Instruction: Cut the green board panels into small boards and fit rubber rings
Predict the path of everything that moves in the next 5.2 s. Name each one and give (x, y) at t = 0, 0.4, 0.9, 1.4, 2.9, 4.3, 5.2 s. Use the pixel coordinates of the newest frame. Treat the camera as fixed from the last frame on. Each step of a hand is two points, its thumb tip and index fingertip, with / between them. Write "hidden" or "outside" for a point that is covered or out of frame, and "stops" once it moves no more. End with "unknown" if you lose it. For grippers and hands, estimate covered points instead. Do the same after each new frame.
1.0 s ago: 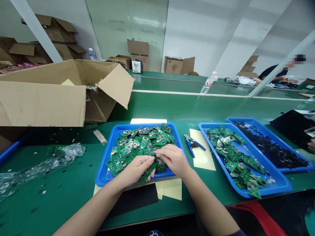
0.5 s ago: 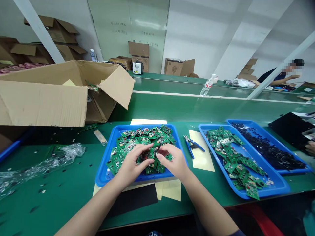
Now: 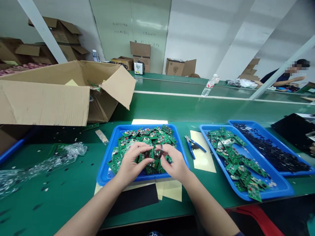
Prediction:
small green circuit board: (152, 155) (153, 156) (154, 160) (152, 161) (154, 156) (156, 158) (183, 150)
thin black rubber strip: (160, 151) (172, 169) (172, 168) (158, 154) (162, 152) (166, 169) (186, 124)
left hand: (152, 158)/(153, 149) (148, 156)/(153, 151) (155, 167)/(157, 156) (154, 160)/(159, 154) (153, 159)/(158, 151) (155, 163)/(160, 158) (143, 149)/(143, 146)
right hand: (160, 157)/(155, 153) (155, 160)/(157, 166) (155, 162)/(159, 166) (156, 157)/(160, 154) (161, 158)/(158, 160) (155, 163)/(160, 166) (188, 144)/(192, 126)

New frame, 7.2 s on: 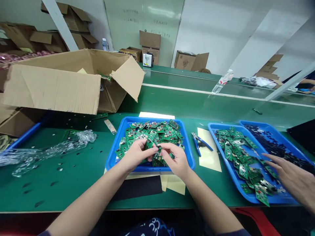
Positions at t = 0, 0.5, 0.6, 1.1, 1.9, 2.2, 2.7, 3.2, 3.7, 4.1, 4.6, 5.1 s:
small green circuit board: (150, 144) (152, 146) (154, 146) (153, 159) (154, 162) (153, 157) (154, 155) (156, 158) (161, 148) (159, 146) (159, 147) (158, 154)
left hand: (158, 148)/(154, 149) (162, 151)/(159, 149) (162, 151)/(160, 150) (163, 151)/(162, 160) (161, 151)/(160, 163) (159, 146)/(157, 160) (158, 144)/(157, 157) (162, 149)/(159, 166) (161, 152)/(167, 143) (159, 150)/(164, 140) (158, 150)/(163, 138) (162, 155)/(168, 147)
right hand: (163, 151)/(157, 148) (162, 149)/(161, 149) (165, 147)/(165, 148) (163, 152)/(161, 155) (163, 152)/(163, 156) (163, 150)/(165, 140) (162, 151)/(161, 153) (168, 145)/(165, 147) (166, 147)/(166, 148) (167, 151)/(163, 151) (163, 152)/(165, 159) (164, 149)/(165, 152)

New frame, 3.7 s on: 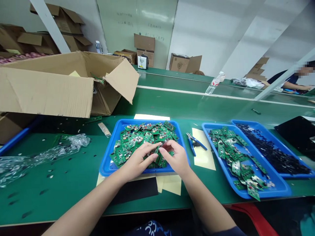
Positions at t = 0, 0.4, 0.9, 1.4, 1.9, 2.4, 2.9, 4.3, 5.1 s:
small green circuit board: (156, 149) (154, 148) (154, 149) (153, 156) (152, 155) (153, 153) (153, 156) (156, 151) (157, 151)
left hand: (156, 154)/(162, 145) (154, 152)/(159, 142) (153, 152)/(158, 140) (157, 157)/(163, 149) (155, 150)/(158, 142) (155, 150)/(154, 144) (158, 155)/(159, 152) (154, 152)/(157, 146) (157, 156)/(158, 151)
right hand: (161, 149)/(161, 149) (162, 153)/(158, 152) (158, 154)/(160, 161) (159, 151)/(160, 154) (160, 152)/(158, 154) (158, 154)/(159, 158) (162, 147)/(161, 149) (156, 154)/(159, 157) (156, 153)/(160, 157)

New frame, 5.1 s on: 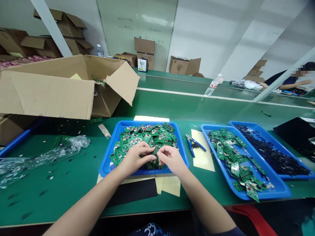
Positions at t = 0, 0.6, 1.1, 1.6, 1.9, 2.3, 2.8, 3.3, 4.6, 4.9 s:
small green circuit board: (156, 152) (150, 160) (153, 158) (150, 161) (148, 162) (151, 162) (190, 140) hidden hidden hidden
left hand: (156, 157)/(157, 152) (157, 155)/(157, 155) (156, 155)/(154, 150) (159, 153)/(156, 155) (156, 150)/(153, 156) (156, 150)/(155, 157) (149, 171)/(152, 162) (108, 200)/(96, 190) (102, 202)/(101, 194) (99, 202)/(102, 196)
right hand: (155, 154)/(158, 158) (154, 154)/(158, 156) (154, 153)/(156, 156) (156, 153)/(158, 157) (157, 152)/(160, 153) (157, 150)/(155, 155) (198, 134)/(194, 136) (226, 146)/(233, 142) (116, 193)/(111, 198) (221, 156)/(222, 158)

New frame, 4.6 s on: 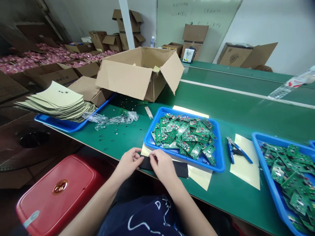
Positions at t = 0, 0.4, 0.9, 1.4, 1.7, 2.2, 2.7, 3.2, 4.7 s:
small green circuit board: hidden hidden hidden hidden hidden (178, 126) (189, 139) (193, 143) (193, 144)
thin black rubber strip: hidden (237, 167) (228, 157) (218, 154) (216, 157) (210, 154) (206, 154) (204, 139) hidden
left hand: (144, 158)/(143, 153) (142, 157)/(143, 154) (146, 155)/(146, 153) (162, 163)/(163, 155) (171, 141)/(171, 138) (181, 129)/(180, 127) (197, 135)/(200, 135) (196, 138)/(199, 140) (202, 138)/(197, 148)
right hand: (154, 156)/(150, 158) (285, 165)/(287, 167) (224, 131)/(227, 128) (217, 133)/(218, 131) (212, 134)/(211, 131) (209, 133)/(207, 129) (202, 136)/(201, 122) (201, 139)/(198, 124) (207, 136)/(202, 133)

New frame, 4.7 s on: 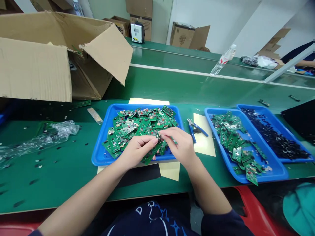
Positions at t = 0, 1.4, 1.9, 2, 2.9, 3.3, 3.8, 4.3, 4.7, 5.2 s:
small green circuit board: (152, 151) (155, 139) (155, 140) (156, 141) (136, 125) (155, 138) (127, 123) (152, 138) stops
thin black rubber strip: hidden (167, 145) (169, 144) (170, 144) (151, 151) (162, 143) (128, 130) (157, 140) (173, 161) (171, 155)
left hand: (160, 141)/(159, 152) (150, 140)/(156, 138) (155, 146)/(158, 136) (156, 148)/(160, 137) (139, 131)/(138, 120) (154, 144)/(157, 132) (133, 129)/(129, 118) (153, 144)/(154, 133) stops
right hand: (165, 135)/(159, 134) (162, 137)/(157, 148) (158, 145)/(159, 154) (158, 146)/(159, 155) (169, 141)/(150, 133) (166, 135)/(159, 134) (161, 160)/(152, 144) (157, 146)/(154, 141) (158, 147)/(161, 155) (159, 146)/(163, 153)

